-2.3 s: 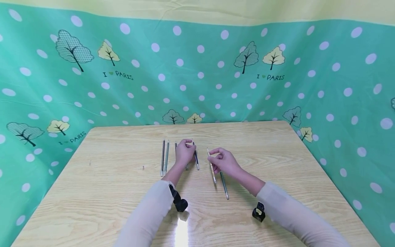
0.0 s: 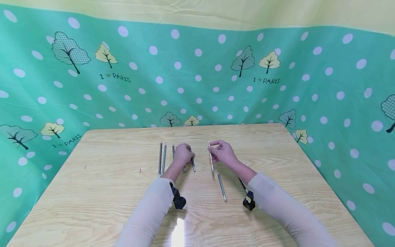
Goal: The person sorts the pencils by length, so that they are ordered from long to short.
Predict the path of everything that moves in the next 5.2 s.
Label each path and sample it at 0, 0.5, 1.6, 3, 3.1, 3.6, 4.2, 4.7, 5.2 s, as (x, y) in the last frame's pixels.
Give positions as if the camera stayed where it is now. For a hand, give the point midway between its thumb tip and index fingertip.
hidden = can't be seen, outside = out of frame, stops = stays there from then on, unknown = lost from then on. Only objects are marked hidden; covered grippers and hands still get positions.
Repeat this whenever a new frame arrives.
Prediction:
yellow pencil: (211, 161) (210, 157) (205, 157) (199, 158) stops
right hand: (207, 147) (206, 147) (199, 146) (194, 149) (193, 149) (193, 150) (193, 150) (194, 150) (198, 149)

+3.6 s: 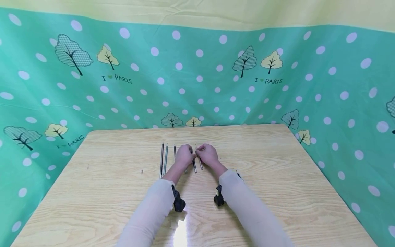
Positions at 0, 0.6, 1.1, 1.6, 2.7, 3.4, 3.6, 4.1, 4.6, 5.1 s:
black pencil with white stripe: (239, 176) (239, 176) (239, 176) (239, 176) (239, 176) (239, 176) (239, 176) (239, 176) (239, 176) (245, 184)
left hand: (191, 152) (191, 152) (191, 152) (192, 150) (195, 154) (200, 161) (203, 165) (213, 176) (219, 181) (220, 181)
right hand: (195, 151) (195, 151) (196, 151) (199, 150) (214, 151) (225, 160) (230, 164) (237, 172) (238, 176) (236, 177)

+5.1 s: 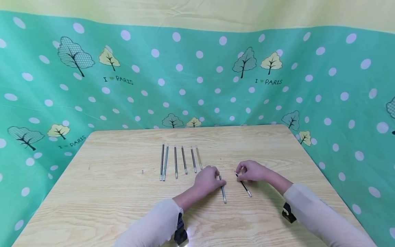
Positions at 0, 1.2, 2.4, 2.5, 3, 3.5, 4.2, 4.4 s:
blue-green pencil: (223, 188) (213, 183) (207, 179) (207, 179) (208, 175) (208, 173) stops
black pencil with white stripe: (243, 184) (245, 181) (234, 173) (233, 173) (227, 171) (222, 170) (217, 171) (217, 171)
left hand: (220, 181) (215, 177) (208, 170) (207, 169) (207, 166) (206, 162) stops
right hand: (236, 178) (239, 180) (228, 168) (227, 168) (222, 167) (217, 165) (213, 165) (212, 165)

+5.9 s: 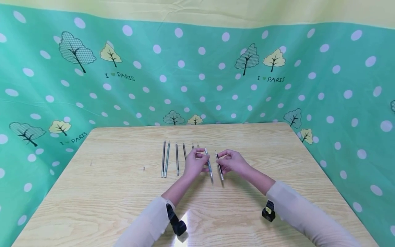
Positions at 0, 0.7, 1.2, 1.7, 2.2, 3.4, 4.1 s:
blue-green pencil: (209, 164) (210, 157) (210, 155) (211, 156) (213, 156) stops
black pencil with white stripe: (220, 166) (222, 164) (222, 163) (221, 162) (221, 161) (225, 154) (222, 154)
left hand: (205, 153) (206, 147) (205, 145) (206, 145) (208, 146) (208, 150) (208, 150)
right hand: (216, 160) (218, 158) (219, 157) (217, 156) (218, 155) (221, 148) (218, 148)

